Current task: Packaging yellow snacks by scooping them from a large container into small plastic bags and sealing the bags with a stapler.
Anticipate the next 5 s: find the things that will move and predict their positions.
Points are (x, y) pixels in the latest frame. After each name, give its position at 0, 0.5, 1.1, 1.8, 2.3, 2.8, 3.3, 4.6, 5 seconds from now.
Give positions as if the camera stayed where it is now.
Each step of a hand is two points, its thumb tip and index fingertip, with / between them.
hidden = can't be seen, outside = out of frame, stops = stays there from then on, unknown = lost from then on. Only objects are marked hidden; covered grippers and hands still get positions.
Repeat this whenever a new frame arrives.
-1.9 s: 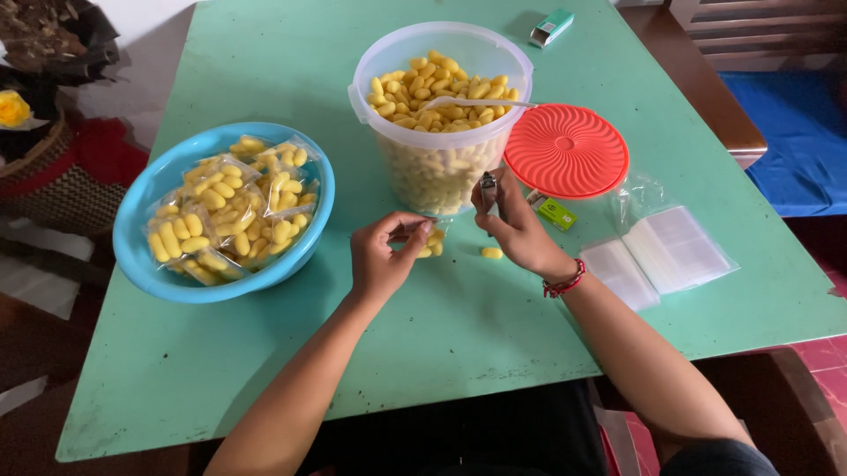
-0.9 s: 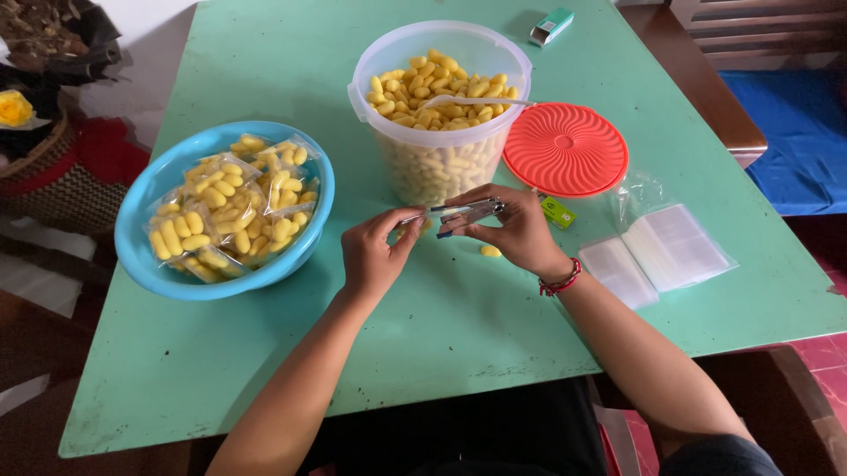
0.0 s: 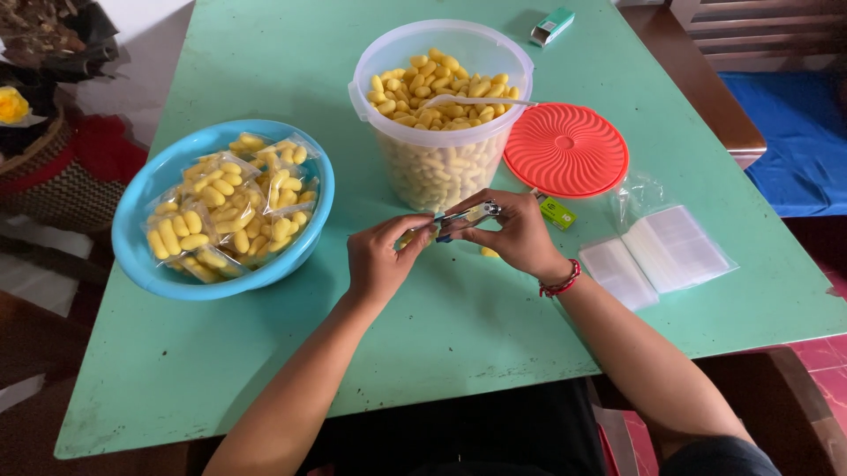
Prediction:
small metal and blue stapler: (467, 219) (465, 221) (467, 220) (465, 223) (464, 223) (463, 223) (467, 220) (467, 224) (477, 200)
left hand: (429, 229)/(431, 223) (427, 224)/(429, 220) (431, 227)/(431, 222) (431, 226)/(431, 225) (430, 232)/(433, 229) (432, 237)/(435, 231) (446, 255)/(440, 225) (445, 254)/(440, 229) (438, 238)/(428, 215)
right hand: (445, 234)/(444, 211) (442, 241)/(443, 213) (445, 235)/(446, 214) (443, 244)/(442, 218) (449, 247)/(448, 217) (451, 245)/(447, 221) (450, 238)/(448, 216) (447, 242)/(447, 222) (461, 216)/(465, 190)

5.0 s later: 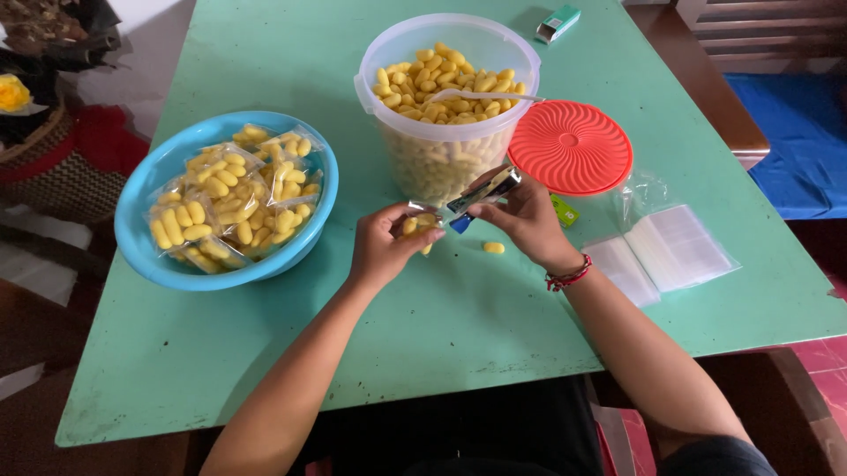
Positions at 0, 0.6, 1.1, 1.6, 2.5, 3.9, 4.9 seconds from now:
small metal and blue stapler: (482, 196) (499, 198) (465, 214) (453, 239) (445, 258) stops
small plastic bag of yellow snacks: (421, 226) (412, 218) (340, 185) (208, 170) hidden hidden hidden
small clear plastic bag: hidden hidden hidden hidden hidden (596, 258) (623, 244)
blue plastic bowl of snack packets: (226, 201) (226, 201) (226, 201) (211, 200) (209, 203) (256, 187) (256, 187)
left hand: (441, 234)/(432, 211) (437, 227)/(429, 207) (330, 170)/(344, 162) (182, 176)/(189, 146) (304, 240)/(242, 183) (398, 257)/(397, 218) (449, 265)/(452, 252)
right hand: (465, 211)/(470, 186) (484, 190)/(478, 200) (454, 226)/(448, 205) (444, 253)/(430, 233) (438, 269)/(427, 257) (575, 262)/(587, 243) (613, 230)/(606, 232)

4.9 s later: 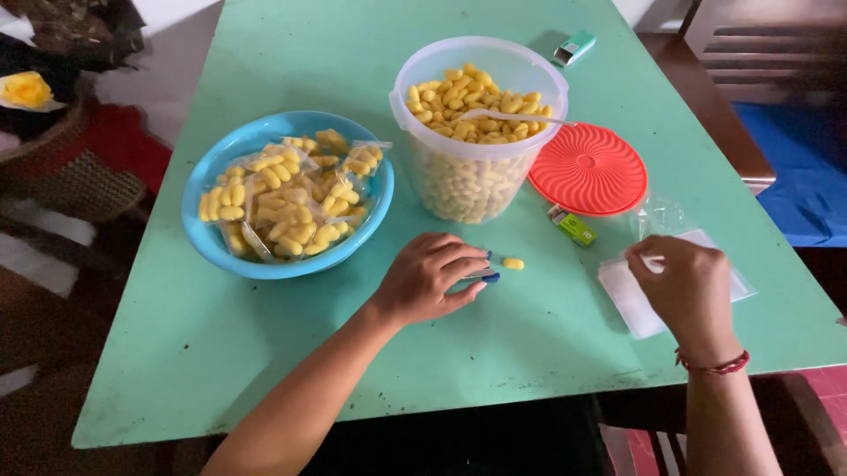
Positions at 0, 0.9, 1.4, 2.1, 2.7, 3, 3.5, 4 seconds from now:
small clear plastic bag: (651, 264) (487, 250) (476, 236) (474, 241) (484, 254) (486, 254) (494, 245) (462, 237)
left hand: (484, 278)/(487, 266) (472, 263)/(482, 258) (456, 241)/(453, 236) (460, 241)/(464, 237) (488, 270)/(497, 234) (490, 280)/(498, 241) (497, 287)/(509, 251) (448, 233)/(448, 210)
right hand: (641, 250)/(635, 252) (483, 232)/(476, 250) (508, 219)/(496, 217) (489, 234)/(478, 252) (502, 249)/(469, 246) (490, 252)/(460, 247) (478, 245)/(471, 235) (476, 256)/(471, 224)

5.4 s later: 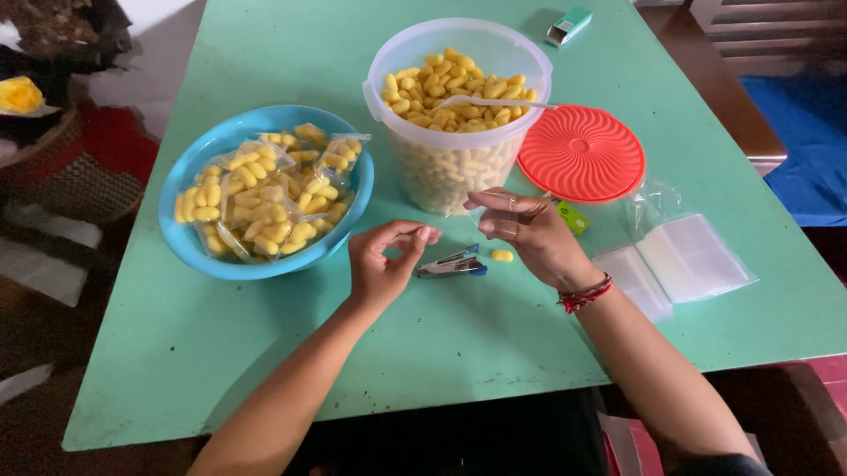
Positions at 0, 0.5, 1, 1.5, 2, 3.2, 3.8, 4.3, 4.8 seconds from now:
small clear plastic bag: (447, 229) (453, 253) (447, 248) (449, 250) (449, 249) (449, 242) (428, 247) stops
white plastic spoon: (484, 102) (484, 102) (484, 102) (484, 102) (484, 102) (484, 102) (484, 102) (471, 98) (496, 33)
left hand: (429, 229)/(435, 232) (447, 254)/(454, 223) (428, 243)/(426, 236) (436, 254)/(431, 205) (444, 256)/(435, 220) (447, 251)/(428, 236) stops
right hand: (479, 230)/(471, 194) (456, 268)/(442, 241) (459, 258)/(454, 234) (459, 260)/(453, 229) (462, 260)/(455, 231) (479, 227)/(479, 225) (520, 68)/(523, 65) (510, 99)/(516, 95) (564, 26)/(553, 36)

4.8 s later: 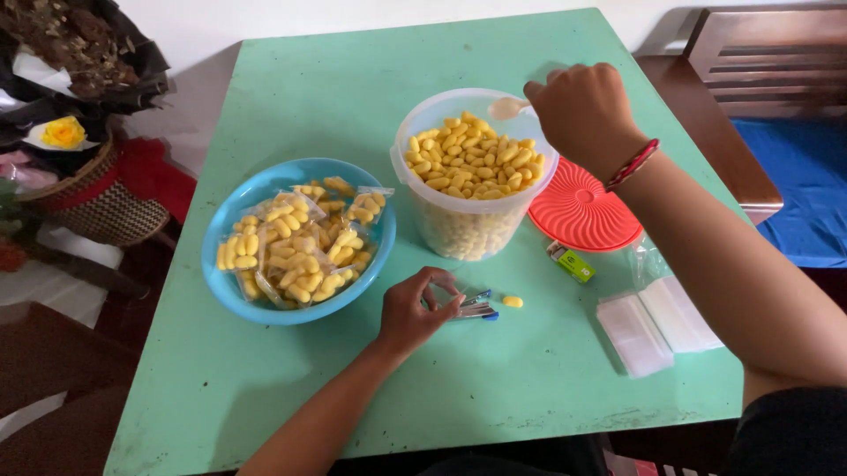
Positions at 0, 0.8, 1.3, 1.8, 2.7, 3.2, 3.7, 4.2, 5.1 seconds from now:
small clear plastic bag: (447, 292) (446, 293) (447, 292) (442, 281) (445, 263) (443, 250) (446, 261) (443, 266) (440, 270)
white plastic spoon: (511, 107) (500, 115) (485, 144) (495, 144) (490, 168) (484, 161) (491, 201) (474, 205) (465, 167)
left hand: (460, 299)/(451, 283) (462, 300)/(452, 288) (460, 301)/(452, 282) (463, 290)/(449, 275) (465, 276)/(454, 256) (465, 259)/(451, 239) (473, 271)/(452, 255) (472, 272)/(452, 259) (466, 277)/(452, 258)
right hand: (571, 103)/(561, 111) (521, 107)/(540, 107) (510, 136)/(524, 133) (530, 135)/(553, 140) (513, 154)/(517, 145) (518, 148)/(517, 141) (536, 176)/(535, 179) (517, 181)/(532, 186) (481, 155)/(484, 149)

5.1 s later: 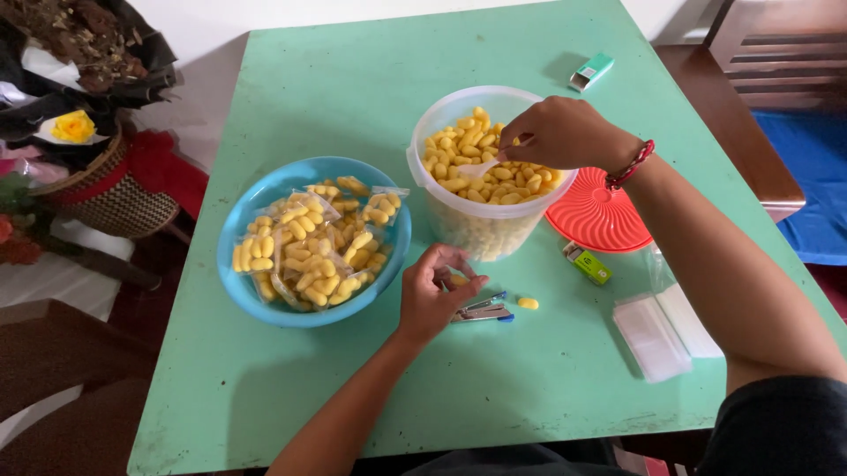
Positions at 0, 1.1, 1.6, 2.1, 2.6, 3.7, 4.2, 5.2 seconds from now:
white plastic spoon: (482, 168) (506, 204) (483, 236) (490, 153) (474, 160) (496, 221) (514, 152) (498, 154)
right hand: (498, 157)/(501, 149) (549, 178)/(545, 182) (533, 199)/(563, 220) (517, 140)/(524, 136) (508, 150)/(509, 142) (544, 208)/(546, 215) (545, 141)/(556, 141) (537, 141)/(543, 149)

